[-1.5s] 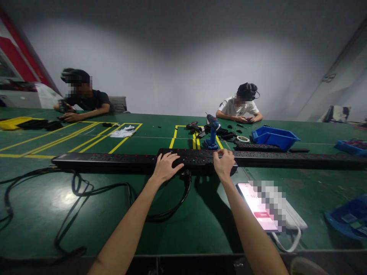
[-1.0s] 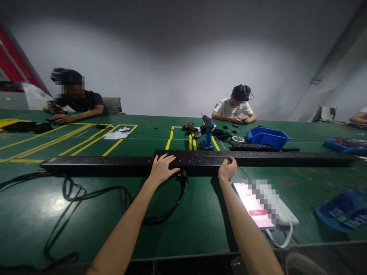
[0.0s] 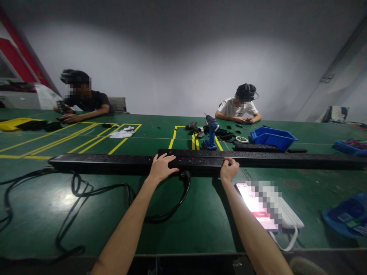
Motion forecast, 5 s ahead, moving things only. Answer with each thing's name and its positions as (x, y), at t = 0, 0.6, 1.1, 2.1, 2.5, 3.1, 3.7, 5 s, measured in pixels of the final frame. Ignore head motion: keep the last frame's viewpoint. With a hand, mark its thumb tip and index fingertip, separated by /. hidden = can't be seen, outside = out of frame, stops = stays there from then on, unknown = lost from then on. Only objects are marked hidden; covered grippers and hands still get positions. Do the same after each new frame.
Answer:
black plug with cord: (186, 176) (186, 176) (186, 176) (186, 176) (186, 176) (186, 176) (186, 175) (175, 159)
left hand: (179, 168)/(176, 156) (174, 168)/(171, 156) (173, 168)/(170, 156) (173, 167)/(164, 154) (173, 167)/(165, 153) (172, 167)/(167, 154) (184, 179)/(196, 174) (178, 160)/(179, 154)
right hand: (228, 161)/(226, 158) (227, 160)/(226, 159) (225, 160)/(226, 159) (226, 156)/(225, 155) stops

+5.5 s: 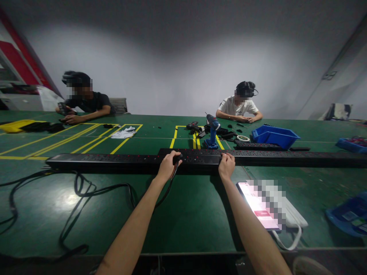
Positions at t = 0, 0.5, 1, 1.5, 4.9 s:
left hand: (181, 161)/(180, 154) (181, 161)/(180, 155) (181, 160)/(180, 155) (181, 160)/(179, 153) (192, 150)/(188, 145)

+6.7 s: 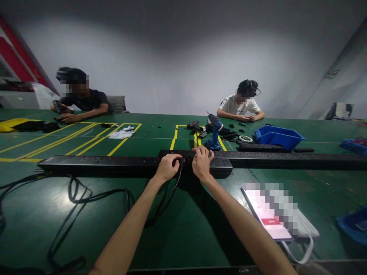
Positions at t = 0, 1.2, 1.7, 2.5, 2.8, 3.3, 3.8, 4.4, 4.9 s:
right hand: (197, 155)/(192, 150) (192, 164)/(187, 162) (192, 164)/(188, 162) (192, 164)/(189, 159) (192, 164)/(188, 160) (192, 164)/(188, 161) (192, 164)/(188, 162) (192, 164)/(188, 163) (187, 166)/(183, 166)

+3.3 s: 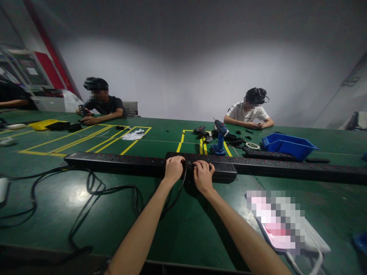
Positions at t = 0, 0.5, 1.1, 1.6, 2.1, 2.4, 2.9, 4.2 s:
right hand: (197, 166)/(193, 164) (196, 166)/(192, 165) (197, 167)/(193, 165) (191, 168)/(188, 167) (186, 164)/(186, 173) stops

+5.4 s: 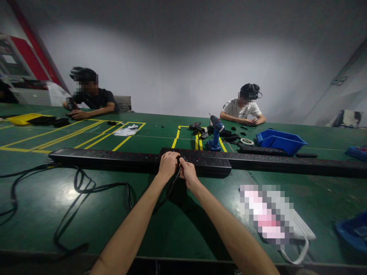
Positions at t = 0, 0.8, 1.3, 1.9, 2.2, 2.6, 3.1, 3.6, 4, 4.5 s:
black plug with cord: (179, 160) (179, 159) (181, 160) (180, 159) (179, 158) (181, 160) (184, 163) (183, 172) (184, 175) (184, 175)
right hand: (180, 158)/(183, 166) (180, 157)/(181, 166) (180, 162)/(181, 170) (180, 157)/(182, 166) (178, 164)/(179, 172) (182, 164)/(182, 172) (185, 168)/(185, 177) (186, 176)/(191, 184) (207, 156)/(207, 159) (229, 160)/(229, 158)

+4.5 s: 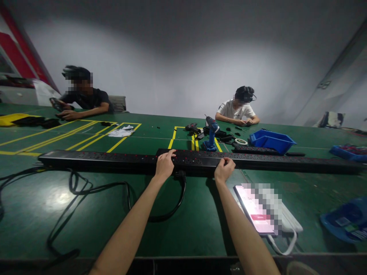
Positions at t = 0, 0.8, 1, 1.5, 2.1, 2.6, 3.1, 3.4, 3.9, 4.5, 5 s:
black plug with cord: (180, 175) (180, 175) (180, 175) (180, 175) (180, 175) (180, 175) (180, 175) (180, 175) (184, 171) (184, 168) (174, 156)
left hand: (169, 158)/(177, 150) (168, 156)/(160, 150) (168, 156)/(161, 150) (166, 156)/(163, 153) (161, 157)/(164, 153) (161, 156)/(164, 153) (161, 156)/(164, 153) (162, 155)/(165, 152) (180, 172)/(189, 170) (181, 169)/(190, 167) (176, 158)/(179, 152)
right hand: (224, 159)/(224, 157) (224, 161)/(225, 159) (224, 161)/(224, 160) (221, 161)/(222, 161) (213, 161)/(213, 161) (214, 157)/(211, 158) stops

